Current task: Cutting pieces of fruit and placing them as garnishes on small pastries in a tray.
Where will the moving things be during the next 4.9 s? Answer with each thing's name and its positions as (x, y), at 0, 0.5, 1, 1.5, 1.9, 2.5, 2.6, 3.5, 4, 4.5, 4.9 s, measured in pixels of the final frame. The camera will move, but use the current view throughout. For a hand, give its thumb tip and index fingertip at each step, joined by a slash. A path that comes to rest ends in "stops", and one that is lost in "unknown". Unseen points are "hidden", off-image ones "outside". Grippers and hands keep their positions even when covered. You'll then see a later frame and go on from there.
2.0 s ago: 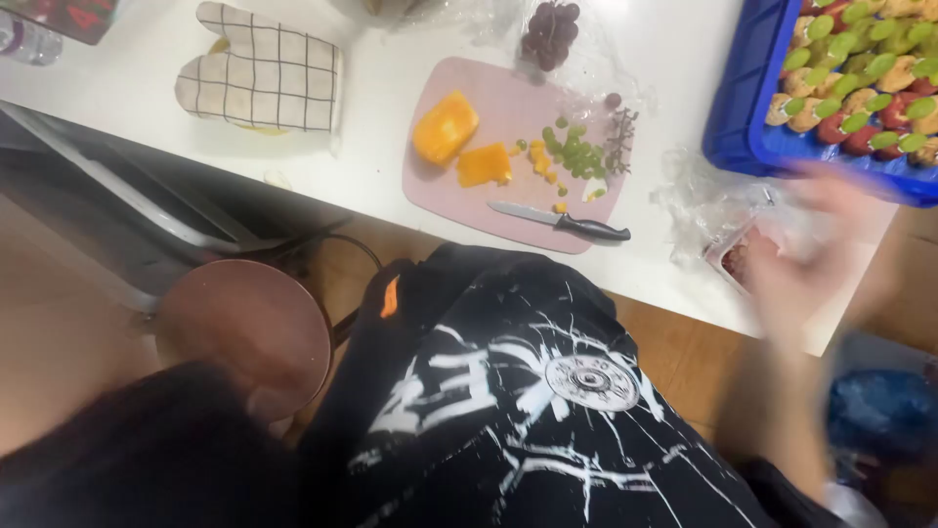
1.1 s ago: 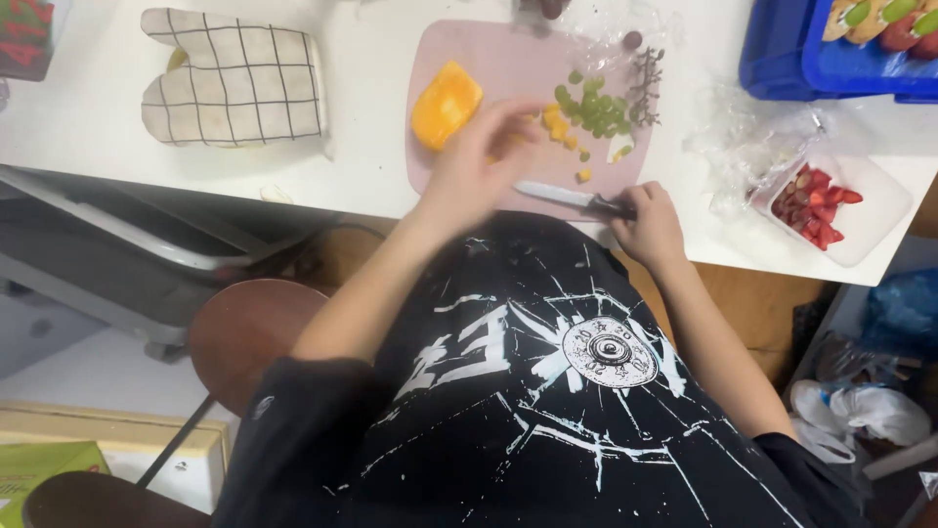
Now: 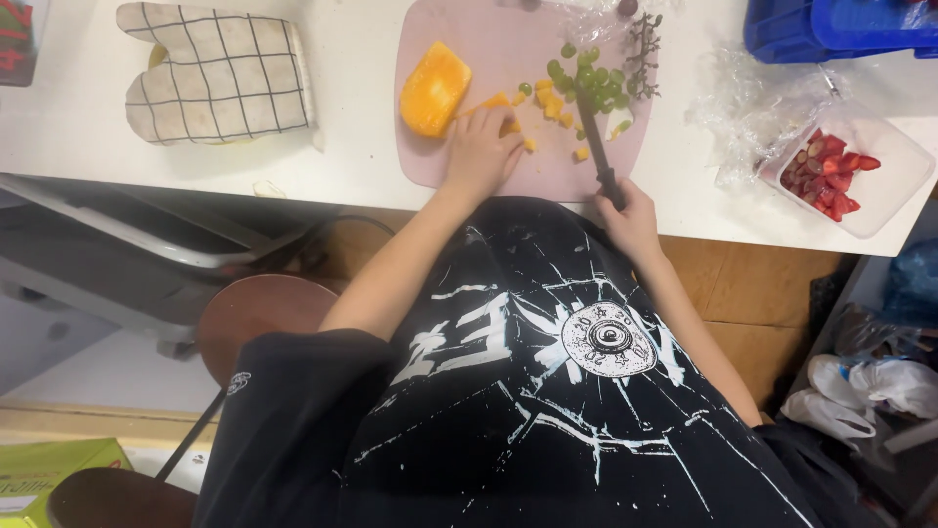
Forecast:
black-handled paring knife: (598, 151) (584, 161) (594, 157) (641, 162) (645, 162) (612, 145) (617, 146) (552, 170) stops
flat mango slice: (491, 116) (493, 113) (490, 107) (431, 155) stops
small mango cube: (582, 153) (582, 153) (582, 153) (582, 153) hidden hidden hidden (748, 163) outside outside outside
left hand: (520, 152)/(518, 142) (511, 152)/(510, 138) (525, 146)/(522, 137) (571, 130)/(577, 120) (587, 147)/(588, 134) (559, 160)/(566, 152) (562, 164)/(569, 157) (735, 182)/(748, 161) (689, 157)/(703, 137) (743, 142)/(757, 127) (729, 132)/(747, 115)
right hand: (600, 195)/(602, 187) (590, 199)/(594, 191) (598, 204)/(603, 200) (633, 201)/(635, 200) (636, 204)/(640, 202) (615, 195)/(635, 168) (619, 191)/(640, 162) (753, 171)/(751, 151) outside outside outside

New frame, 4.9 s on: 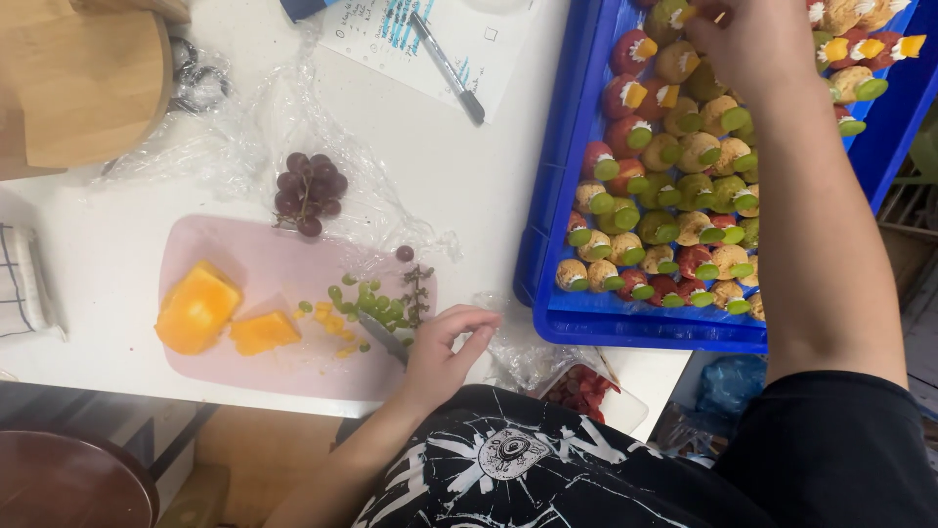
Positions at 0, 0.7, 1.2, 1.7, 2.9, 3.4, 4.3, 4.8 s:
black-handled paring knife: (387, 340) (387, 340) (387, 340) (386, 358) (253, 351) (259, 355) (300, 384) (282, 369)
flat mango slice: (264, 333) (264, 333) (264, 333) (220, 321) (214, 325) (206, 326) (189, 319) (189, 319)
thin mango strip: hidden hidden hidden hidden hidden (225, 324) (252, 335) (245, 338)
small mango cube: (684, 15) (628, 22) hidden hidden hidden hidden hidden hidden
left hand: (487, 331)/(497, 318) (458, 336)/(466, 322) (353, 357)/(353, 340) (220, 352)/(212, 318) (206, 347)/(208, 326) (212, 345)/(210, 326) (243, 342)/(237, 331) (239, 349)/(236, 340)
right hand: (698, 32)/(705, 9) (668, 115)/(682, 78) (431, 380)/(430, 356) (384, 376)/(392, 364) (265, 372)/(276, 378) (273, 379)/(284, 386) (313, 415)/(315, 433) (294, 400)/(303, 411)

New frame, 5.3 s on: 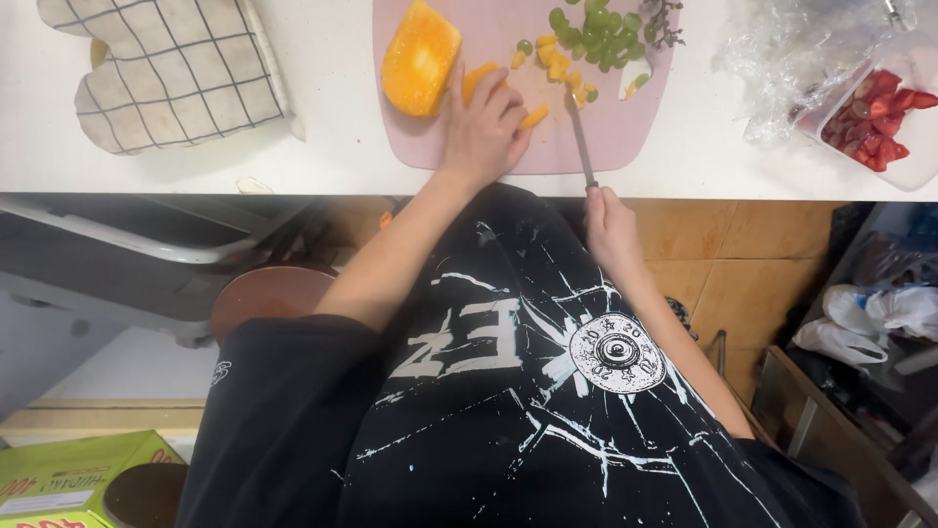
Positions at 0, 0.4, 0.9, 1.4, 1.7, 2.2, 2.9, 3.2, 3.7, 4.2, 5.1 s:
black-handled paring knife: (583, 154) (564, 161) (576, 156) (560, 167) (563, 161) (564, 157) (582, 161) (579, 162) (576, 158) (567, 152) (564, 169)
right hand: (591, 190)/(588, 207) (577, 197)/(580, 208) (585, 194)/(587, 204) (576, 204)/(579, 208) (577, 203)/(580, 207) (574, 198)/(578, 205) (593, 204)/(595, 212) (591, 204)/(592, 217) (584, 198)/(584, 216) (576, 194)/(576, 210) (573, 198)/(579, 203)

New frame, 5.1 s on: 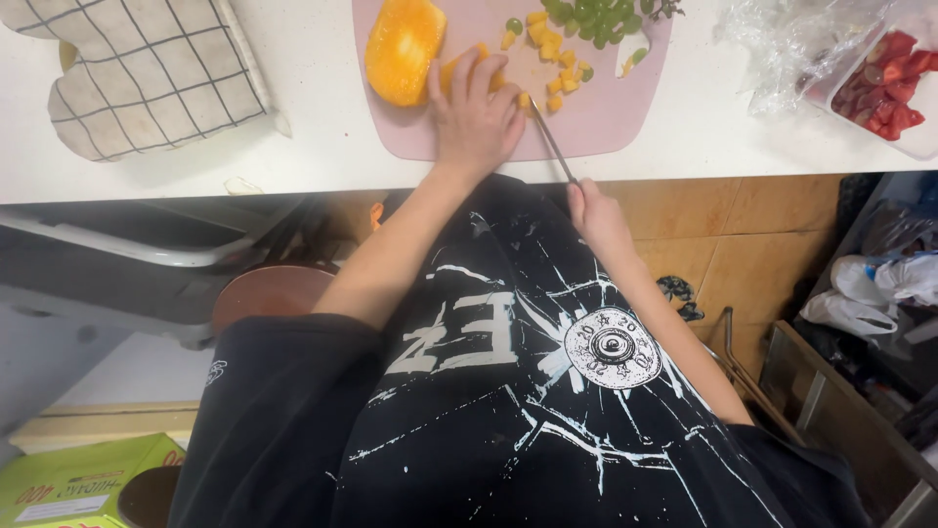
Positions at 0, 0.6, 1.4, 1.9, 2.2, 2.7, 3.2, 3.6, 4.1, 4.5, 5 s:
black-handled paring knife: (560, 158) (632, 118) (598, 174) stops
small mango cube: hidden (540, 120) (564, 118) (642, 142) (798, 115) hidden hidden hidden hidden hidden hidden
left hand: (520, 110)/(515, 95) (514, 111)/(510, 100) (546, 123)/(558, 113) (623, 144)/(633, 138) (649, 145)/(664, 138) (617, 130)/(633, 116) (633, 96)/(652, 83) (631, 91)/(647, 75) (615, 107)/(634, 92) (542, 124)/(553, 104) (424, 129)/(425, 115)
right hand: (572, 185)/(578, 190) (626, 156)/(639, 148) (582, 164)/(589, 135) (651, 165)/(660, 138) (797, 131)/(809, 101) unknown

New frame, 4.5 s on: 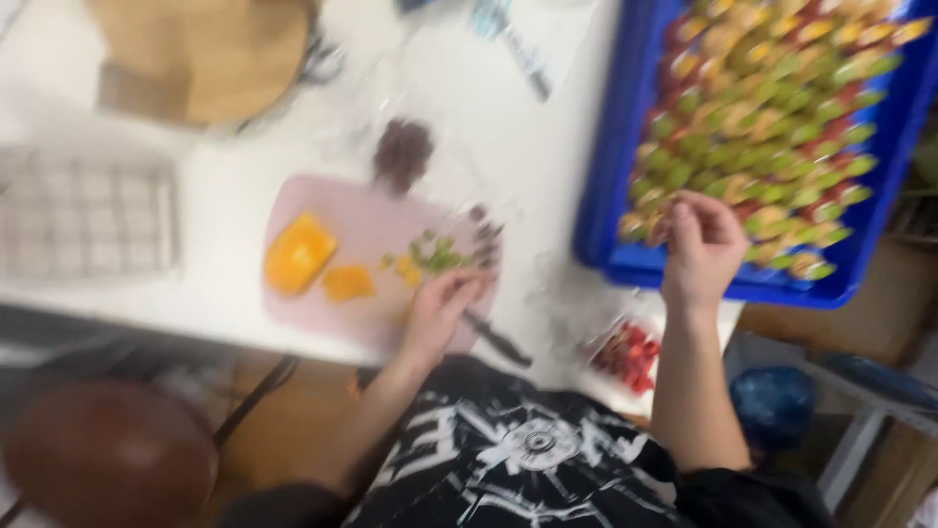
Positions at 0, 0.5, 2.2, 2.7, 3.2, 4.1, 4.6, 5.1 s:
small mango cube: hidden (457, 277) hidden hidden outside outside hidden hidden
left hand: (474, 275)/(482, 265) (379, 258)/(381, 249) (519, 268)/(525, 259) (524, 259)/(531, 250) (523, 254)/(530, 245) (523, 255)/(529, 246) (500, 258)/(505, 249) (473, 261)/(474, 252)
right hand: (689, 195)/(688, 192) (469, 291)/(469, 284) (913, 57)/(918, 63) unknown

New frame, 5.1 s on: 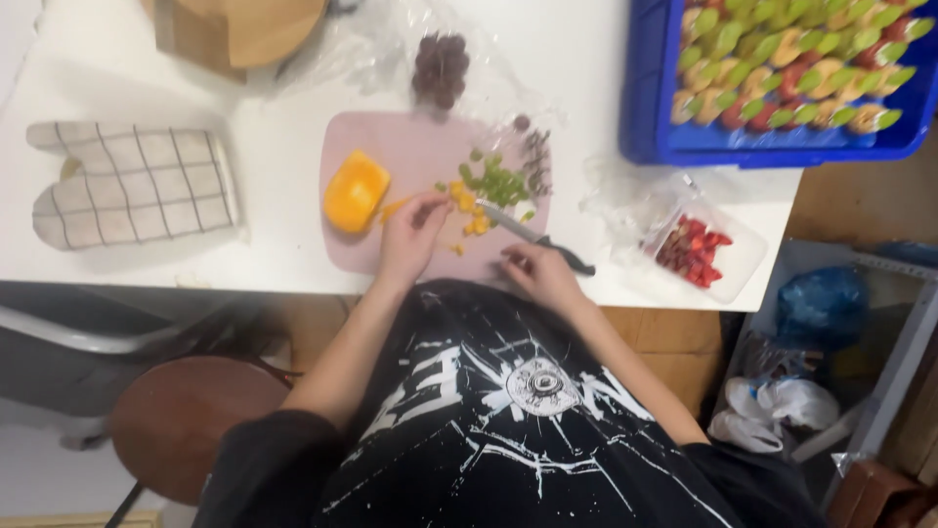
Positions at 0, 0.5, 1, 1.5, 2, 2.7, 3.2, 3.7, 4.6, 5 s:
small mango cube: (469, 229) (469, 229) (469, 229) (469, 229) hidden hidden (537, 238) (692, 202) hidden hidden
left hand: (444, 211)/(446, 202) (436, 218)/(436, 209) (440, 216)/(440, 207) (446, 212)/(447, 202) (449, 219)/(449, 210) (451, 224)/(454, 215) (486, 235)/(496, 226) (561, 238)/(573, 220) (559, 170)/(568, 158) (556, 168)/(565, 155)
right hand: (506, 267)/(506, 256) (519, 236)/(524, 228) (484, 233)/(488, 229) (499, 229)/(498, 216) (484, 232)/(482, 226) (488, 242)/(485, 233) (517, 236)/(518, 227) (635, 210)/(635, 196) outside outside

